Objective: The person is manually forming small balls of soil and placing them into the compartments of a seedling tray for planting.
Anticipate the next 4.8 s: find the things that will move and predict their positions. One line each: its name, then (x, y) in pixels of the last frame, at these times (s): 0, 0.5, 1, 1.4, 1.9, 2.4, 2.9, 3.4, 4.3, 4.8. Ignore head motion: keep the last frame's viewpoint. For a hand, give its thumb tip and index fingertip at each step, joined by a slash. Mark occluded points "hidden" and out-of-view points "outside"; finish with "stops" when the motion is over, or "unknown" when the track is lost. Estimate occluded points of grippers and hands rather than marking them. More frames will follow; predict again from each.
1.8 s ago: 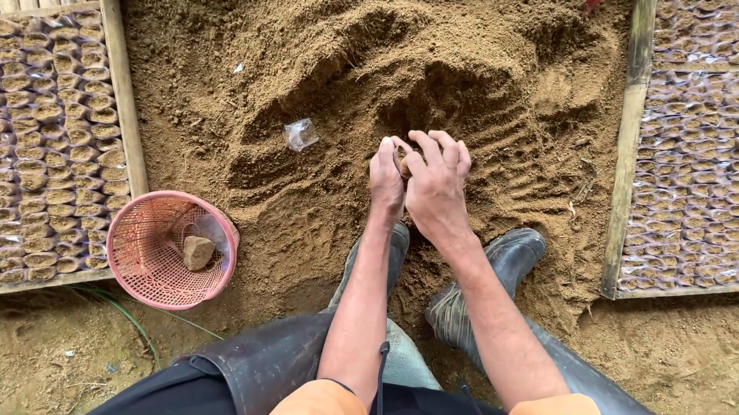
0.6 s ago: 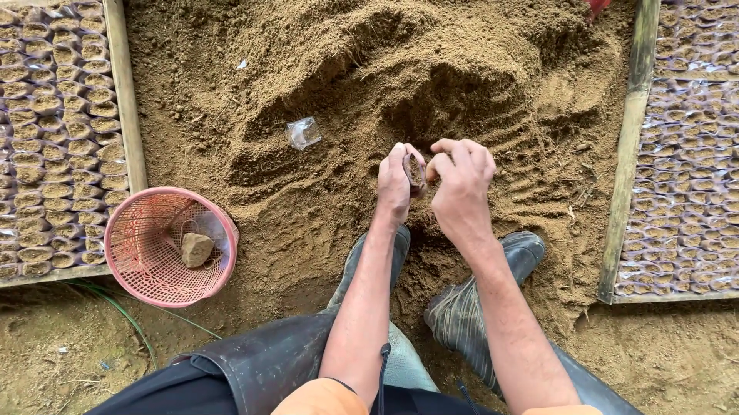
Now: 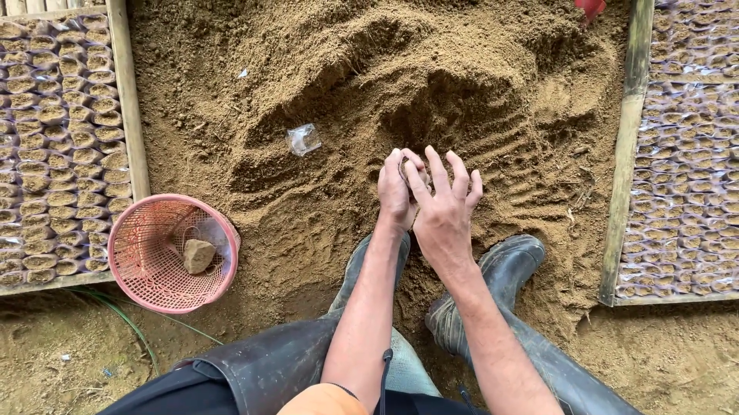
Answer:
small soil-filled plastic seedling bag: (412, 176) (416, 177) (420, 179) (421, 182) (412, 182) (410, 183) (421, 186) (487, 205) (591, 283) (680, 263)
left hand: (396, 149)/(419, 164) (398, 148)/(422, 165) (397, 149)/(428, 170) (400, 154)/(428, 173) (394, 157)/(426, 175) (381, 157)/(422, 167) (377, 178)/(419, 156) (451, 187)/(486, 170) (588, 179)/(563, 161) (541, 182)/(532, 167)
right hand: (442, 202)/(408, 169) (445, 201)/(411, 168) (442, 199)/(411, 169) (448, 207)/(416, 177) (451, 203)/(416, 177) (446, 206)/(428, 159) (418, 194)/(425, 173) (489, 233)/(491, 211) (607, 295)/(597, 280) (696, 274)/(682, 253)

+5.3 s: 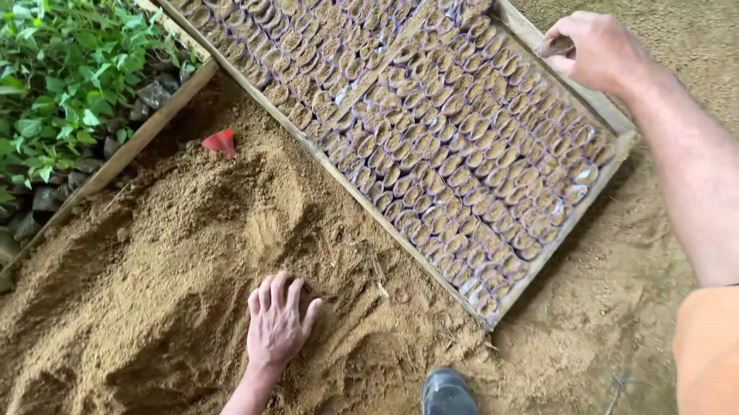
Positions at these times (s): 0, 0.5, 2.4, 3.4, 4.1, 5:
small soil-filled plastic seedling bag: (555, 47) (506, 13) (489, 12) hidden hidden hidden
left hand: (319, 305)/(298, 282) (319, 304)/(297, 282) (318, 307)/(297, 285) (313, 300)/(296, 280) outside outside
right hand: (553, 61)/(548, 50) (510, 21)/(503, 9) unknown

